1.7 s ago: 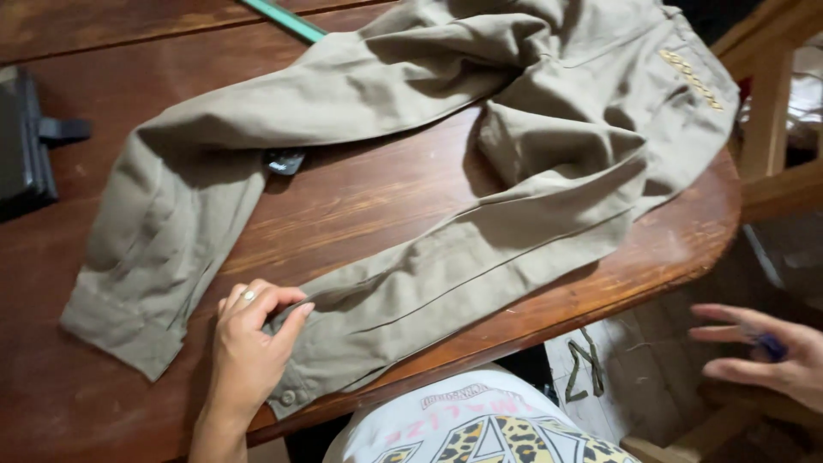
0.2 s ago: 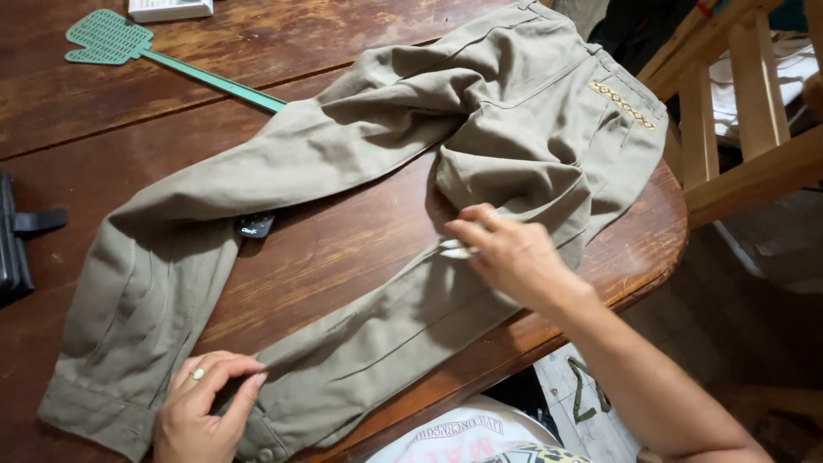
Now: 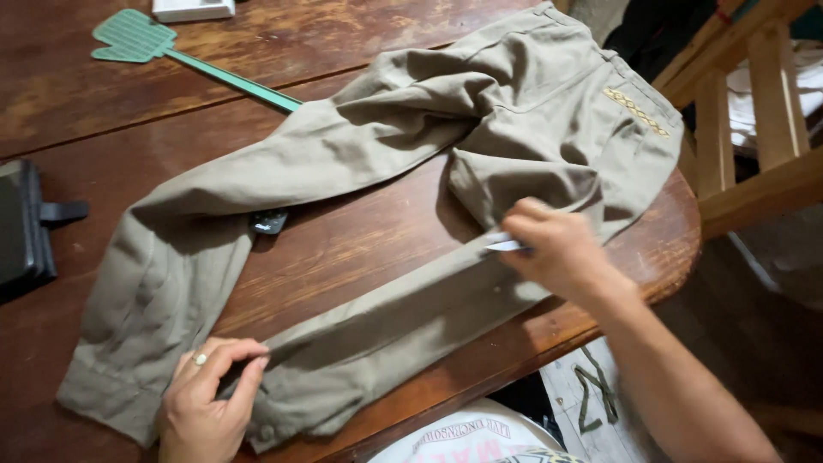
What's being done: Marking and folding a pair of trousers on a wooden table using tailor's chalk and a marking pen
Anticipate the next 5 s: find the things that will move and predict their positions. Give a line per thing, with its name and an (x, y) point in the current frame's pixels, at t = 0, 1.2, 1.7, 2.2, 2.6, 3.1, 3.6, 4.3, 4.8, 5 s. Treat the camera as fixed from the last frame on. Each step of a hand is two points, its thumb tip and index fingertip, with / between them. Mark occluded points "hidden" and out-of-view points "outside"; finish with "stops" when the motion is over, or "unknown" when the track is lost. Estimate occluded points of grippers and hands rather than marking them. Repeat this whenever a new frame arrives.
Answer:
small blue-handled thread snips: (511, 246) (491, 264) (504, 292) (458, 302) (460, 306) (456, 308) (456, 308) (450, 304) stops
left hand: (260, 356)/(264, 353) (419, 293)/(418, 296) (414, 297)/(423, 302) (422, 293)/(410, 310) (425, 293)/(413, 309) (425, 295)/(414, 308) (425, 297)/(416, 306) (426, 290)/(412, 304) (425, 291)/(415, 296) (426, 290)/(417, 296)
right hand: (508, 247)/(512, 239) (494, 265)/(487, 286) (496, 273)/(486, 298) (447, 308)/(462, 323) (445, 312)/(467, 324) (444, 312)/(463, 326) (443, 312)/(465, 325) (439, 308)/(459, 323) (437, 305)/(454, 319) (434, 300)/(451, 318)

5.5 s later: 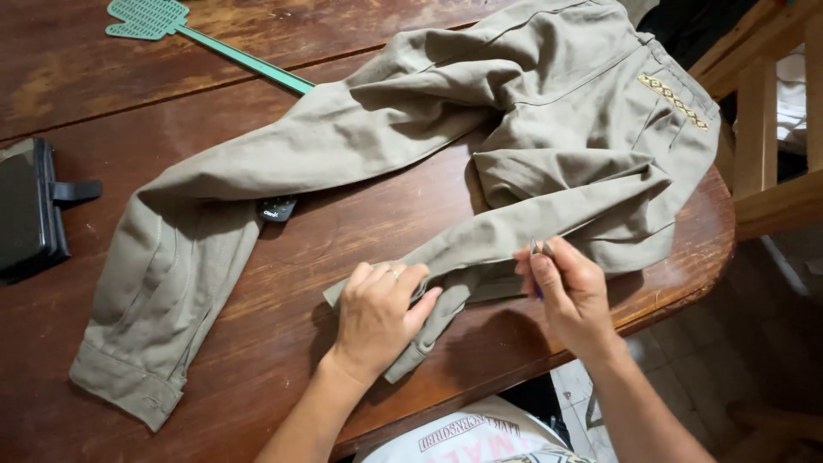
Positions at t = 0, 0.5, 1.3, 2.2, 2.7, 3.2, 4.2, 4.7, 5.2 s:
khaki trousers: (519, 166) (520, 167) (518, 167) (518, 167) (512, 168) (512, 168) (514, 171) (510, 171) (505, 175)
small blue-handled thread snips: (536, 268) (518, 278) (512, 279) (498, 294) (509, 288) (500, 304) (542, 264) (767, 367) (621, 347)
left hand: (441, 288)/(427, 274) (473, 274)/(468, 260) (474, 271)/(467, 264) (474, 275)/(466, 268) (462, 290)/(461, 275) (467, 293)/(460, 284) (455, 309)/(447, 276) (400, 351)/(378, 315) (402, 333)/(391, 313)
right hand: (537, 254)/(515, 270) (498, 274)/(497, 273) (497, 272)/(499, 283) (480, 287)/(482, 281) (482, 295)/(478, 300) (476, 308)/(473, 314) (529, 272)/(527, 288) (714, 399)/(695, 350) (581, 341)/(569, 343)

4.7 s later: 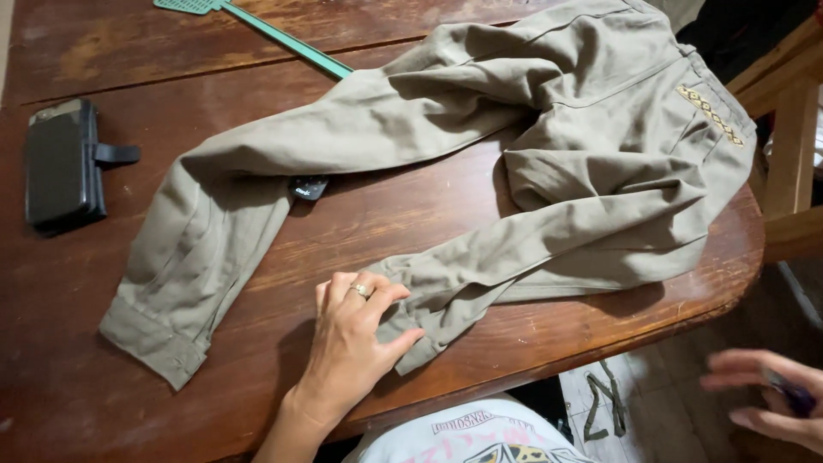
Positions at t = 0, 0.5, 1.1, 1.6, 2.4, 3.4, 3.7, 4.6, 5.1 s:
small blue-handled thread snips: (787, 390) (642, 355) (446, 307) (439, 306) (435, 302) (431, 302) (430, 302) (441, 280) (481, 282)
left hand: (423, 336)/(405, 299) (425, 320)/(416, 299) (420, 317)/(417, 305) (418, 314)/(415, 304) (416, 312)/(415, 304) (414, 309)/(414, 305) (413, 307)/(414, 304) (414, 308)/(414, 308) (439, 299)/(437, 278)
right hand: (729, 417)/(713, 367) (603, 344)/(590, 346) (437, 316)/(459, 319) (432, 312)/(452, 315) (432, 308)/(450, 313) (429, 308)/(446, 311) (428, 306)/(446, 310) (433, 287)/(453, 299) (463, 282)/(482, 293)

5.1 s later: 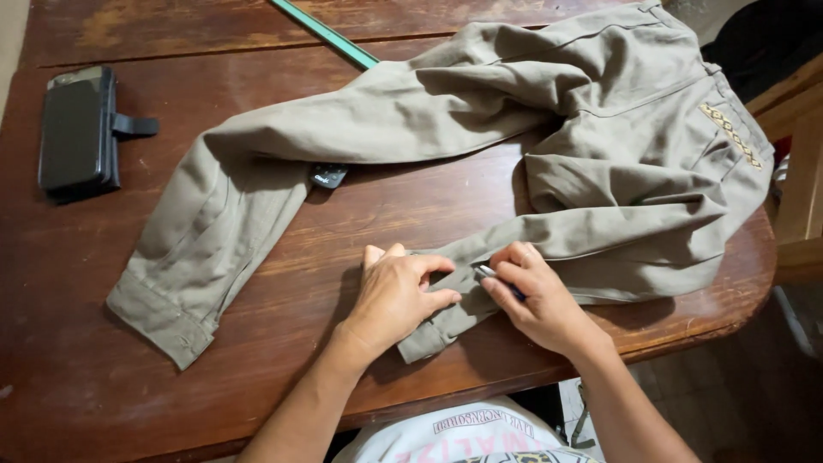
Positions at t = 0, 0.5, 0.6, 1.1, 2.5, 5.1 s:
small blue-handled thread snips: (502, 280) (487, 274) (487, 275) (500, 274) (517, 262) hidden
left hand: (456, 295)/(455, 274) (461, 286)/(465, 268) (460, 285)/(465, 267) (458, 284)/(465, 265) (454, 296)/(460, 267) (412, 310)/(407, 270)
right hand: (484, 279)/(502, 292) (479, 279)/(496, 290) (478, 280)/(495, 290) (482, 274)/(499, 284) (485, 265)/(483, 238) unknown

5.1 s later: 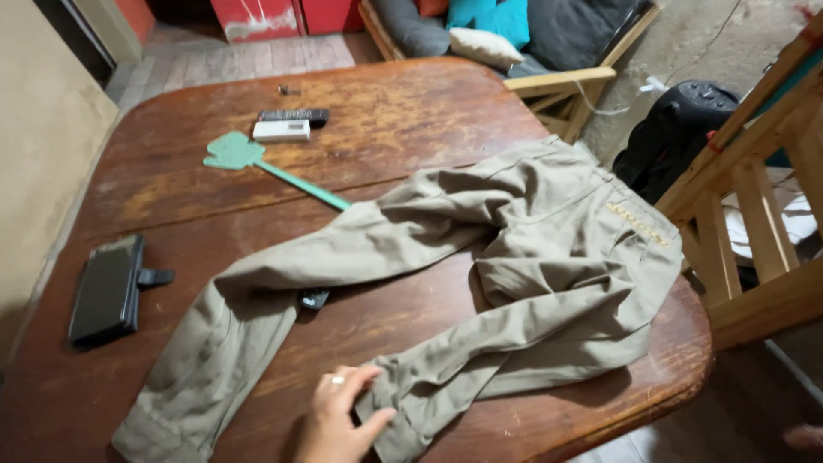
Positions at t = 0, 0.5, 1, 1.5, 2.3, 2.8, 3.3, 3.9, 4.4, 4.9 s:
small blue-handled thread snips: hidden hidden hidden (436, 364) (447, 355) (443, 366) (448, 384) stops
left hand: (390, 413)/(383, 375) (381, 421)/(352, 440) (403, 382)/(399, 367) (411, 369)/(400, 365) (412, 362)/(405, 363) (409, 370)/(404, 362) (423, 368)/(408, 357) (414, 376)/(402, 361) stops

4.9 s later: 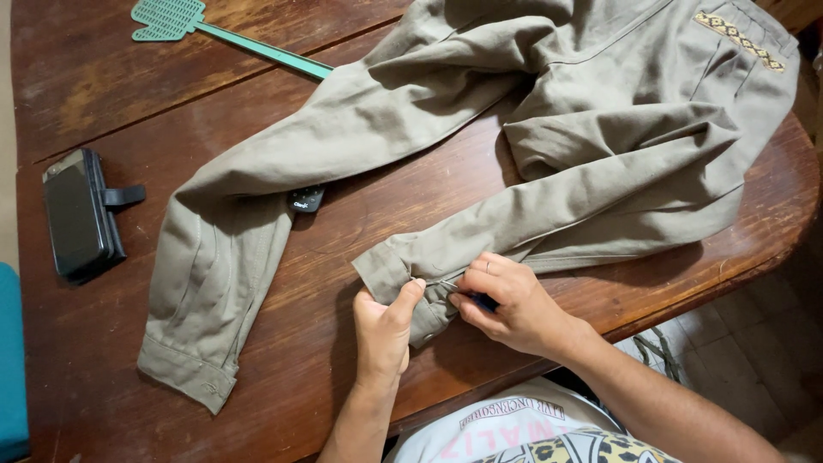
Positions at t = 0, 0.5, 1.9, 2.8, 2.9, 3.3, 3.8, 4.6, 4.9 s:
small blue-handled thread snips: (472, 295) (494, 290) (463, 275) (464, 278) (469, 275) (467, 276) (469, 285) (452, 276) (474, 246)
left hand: (426, 279)/(414, 265) (424, 281)/(411, 266) (433, 294)/(426, 299) (432, 291)/(429, 281) (431, 290)/(430, 284) (431, 290)/(431, 286) (430, 291)/(428, 284) (424, 304)/(414, 318) (422, 293)/(408, 317)
right hand: (452, 297)/(461, 297) (484, 258)/(477, 270) (435, 280)/(432, 295) (459, 285)/(452, 279) (458, 283)/(459, 289) (446, 290)/(443, 278) (462, 291)/(450, 298) (445, 281)/(448, 294) (468, 253)/(476, 274)

